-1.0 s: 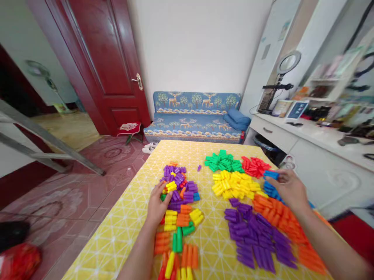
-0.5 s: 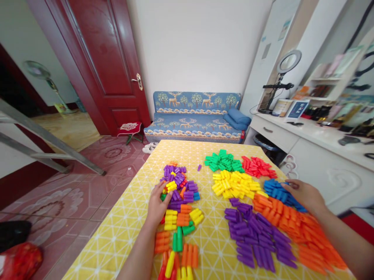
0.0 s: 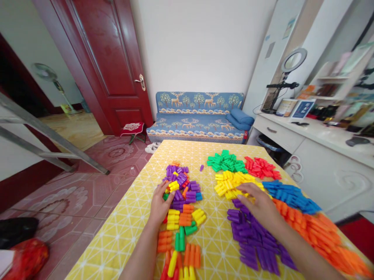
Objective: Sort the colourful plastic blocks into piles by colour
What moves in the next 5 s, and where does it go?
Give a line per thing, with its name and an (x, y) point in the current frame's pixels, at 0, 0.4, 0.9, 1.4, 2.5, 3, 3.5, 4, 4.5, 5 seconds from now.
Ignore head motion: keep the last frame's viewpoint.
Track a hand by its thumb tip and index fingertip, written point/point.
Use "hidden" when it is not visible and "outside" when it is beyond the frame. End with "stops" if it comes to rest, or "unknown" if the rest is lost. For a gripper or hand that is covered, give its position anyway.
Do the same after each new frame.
orange plastic block: (185, 219) (185, 219) (196, 211) (197, 210) (285, 208) (279, 206) stops
yellow plastic block: (199, 217) (199, 217) (199, 217) (199, 217) (199, 217) (199, 217) (198, 230) (198, 225) (216, 179) hidden
right hand: (240, 196)/(236, 191) (193, 230)/(183, 211) (197, 213)/(194, 214) (198, 214)/(195, 212) (289, 204)/(290, 203) (228, 226)/(221, 222) (201, 237)/(192, 216) (199, 228)/(195, 219) (216, 180)/(212, 176) (195, 199)/(190, 196)

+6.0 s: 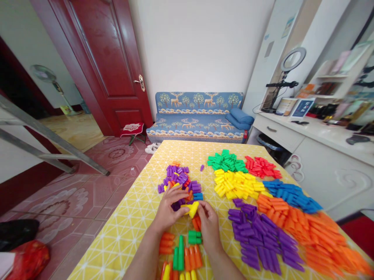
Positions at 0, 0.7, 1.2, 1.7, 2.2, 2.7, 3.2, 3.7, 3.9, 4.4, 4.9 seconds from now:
yellow plastic block: (192, 208) (191, 207) (230, 174) (228, 176) hidden hidden hidden hidden hidden hidden hidden
purple plastic block: hidden hidden (193, 205) (193, 205) (194, 211) (206, 208) (247, 215) hidden hidden hidden hidden
left hand: (189, 208)/(189, 196) (185, 203)/(193, 200) (193, 213)/(192, 203) (188, 208)/(191, 201) (189, 206)/(191, 206) (189, 206)/(190, 205) (189, 205)/(190, 205) (178, 198)/(185, 198) (172, 196)/(180, 194) (175, 191)/(173, 181) (165, 172)/(167, 168)
right hand: (198, 203)/(195, 205) (190, 209)/(192, 198) (227, 173)/(230, 170) (227, 174)/(228, 172) (199, 214)/(189, 208) (207, 210)/(204, 205) (249, 217)/(245, 215) (202, 204)/(199, 189) (193, 195)/(194, 178) (194, 199)/(198, 187) (197, 199)/(200, 187)

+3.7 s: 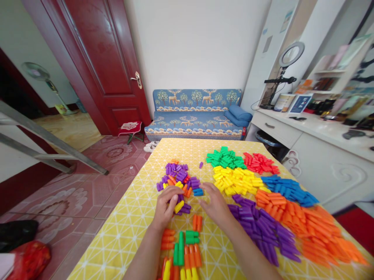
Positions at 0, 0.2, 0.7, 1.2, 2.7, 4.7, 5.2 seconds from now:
small blue block: (198, 192) (199, 194) (200, 200) (202, 199) (203, 204) stops
left hand: (177, 196)/(185, 195) (172, 193)/(180, 192) (174, 188)/(173, 178) (164, 170)/(166, 166) (198, 164)/(202, 165) (181, 191)/(183, 189) (181, 191)/(183, 190)
right hand: (202, 200)/(198, 186) (193, 192)/(193, 175) (194, 196)/(197, 184) (197, 196)/(199, 184) (201, 192)/(202, 185) unknown

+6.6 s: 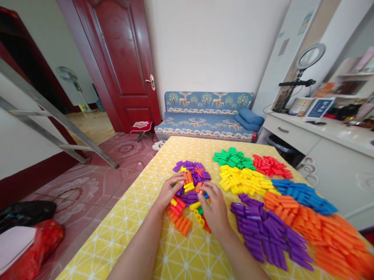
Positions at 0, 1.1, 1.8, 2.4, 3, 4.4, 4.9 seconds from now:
green plastic block: hidden (196, 213) (199, 200) (199, 204) (198, 208) (231, 158) hidden
long green block piece: (181, 234) (181, 234) (181, 234) (181, 234) (181, 234) (181, 234) (207, 221)
yellow plastic block: (199, 218) (181, 243) stops
left hand: (184, 182)/(187, 180) (186, 182)/(187, 180) (201, 198)/(201, 194) (189, 182)/(194, 181) (184, 181)/(185, 174) (182, 178)/(185, 174) (182, 179)/(184, 175)
right hand: (201, 195)/(198, 191) (202, 218)/(198, 213) (205, 200)/(203, 208) unknown

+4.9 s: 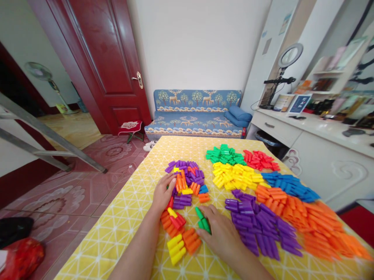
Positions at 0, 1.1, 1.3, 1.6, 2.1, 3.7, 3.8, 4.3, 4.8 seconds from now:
long green block piece: (203, 221) (203, 213) (207, 212) (210, 214) (223, 153) hidden hidden hidden hidden
purple plastic block: hidden hidden hidden hidden hidden hidden hidden (193, 179) (177, 206)
small blue block: (203, 189) (203, 189) (203, 189) (203, 189) (203, 189) (203, 189) (203, 189) (204, 195) (205, 205)
right hand: (202, 230)/(198, 211) (203, 215)/(196, 208) (204, 214)/(200, 211) (202, 212)/(204, 214) (220, 155)/(220, 153) (230, 143)/(229, 145) (220, 151)/(220, 151) (193, 183)/(192, 171) (181, 209)/(175, 202)

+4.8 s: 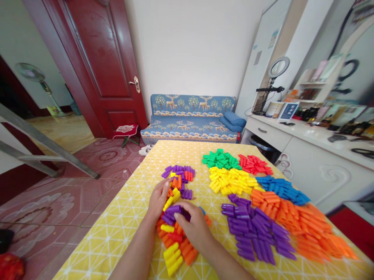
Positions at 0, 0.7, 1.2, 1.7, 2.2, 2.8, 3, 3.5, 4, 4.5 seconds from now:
purple plastic block: (174, 212) (246, 205) (243, 205) hidden hidden hidden hidden hidden hidden hidden
orange plastic block: hidden (206, 238) (206, 238) (206, 236) (201, 241) (201, 241) (220, 223) (224, 225) (296, 202) (305, 211)
small blue block: (202, 211) (191, 218) stops
right hand: (177, 216)/(171, 208) (252, 205)/(251, 200) (250, 207)/(248, 207) (208, 233)/(203, 220) (204, 253)/(191, 229) (213, 249)/(198, 234) (228, 230)/(215, 217) (225, 228)/(218, 220) (287, 199)/(293, 196) (294, 204)/(298, 200)

